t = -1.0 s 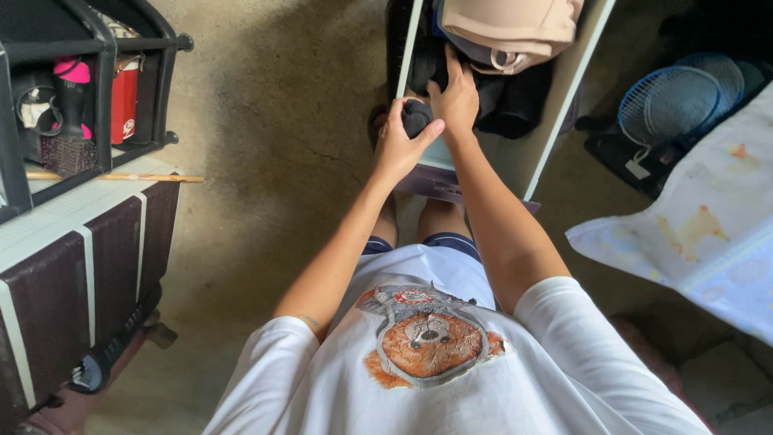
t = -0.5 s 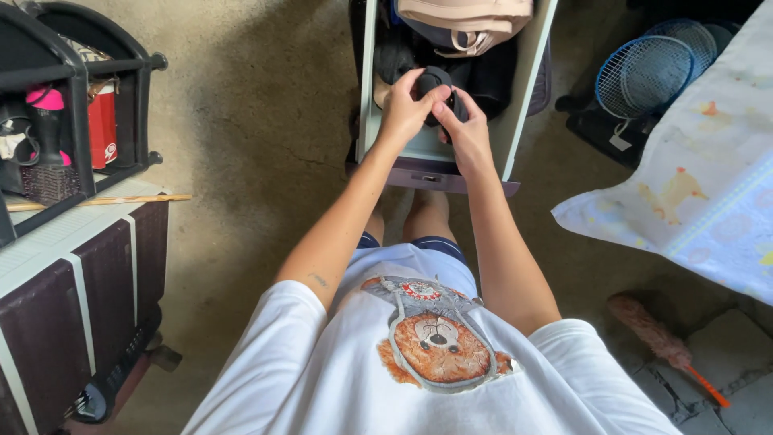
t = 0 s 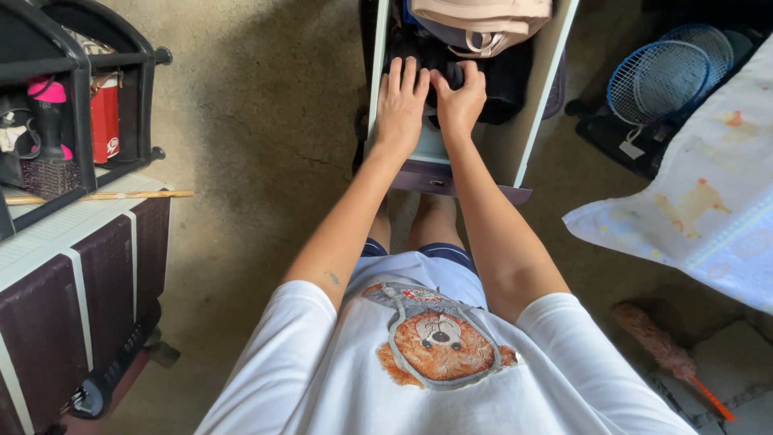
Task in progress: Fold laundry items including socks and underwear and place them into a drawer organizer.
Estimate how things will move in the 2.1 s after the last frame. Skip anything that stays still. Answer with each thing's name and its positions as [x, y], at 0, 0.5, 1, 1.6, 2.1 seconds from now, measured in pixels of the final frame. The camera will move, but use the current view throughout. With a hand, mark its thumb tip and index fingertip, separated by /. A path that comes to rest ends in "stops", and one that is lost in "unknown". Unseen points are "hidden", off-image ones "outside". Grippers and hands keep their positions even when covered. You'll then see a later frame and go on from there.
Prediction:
rolled black socks: [446, 77] [462, 107] [468, 88] hidden hidden
left hand: [414, 99]/[421, 69] [410, 102]/[422, 65] [421, 107]/[444, 74] [416, 106]/[442, 70] [450, 131]/[454, 117]
right hand: [433, 72]/[460, 69] [455, 110]/[468, 83] [464, 83]/[472, 70] [460, 89]/[464, 54] [516, 146]/[512, 127]

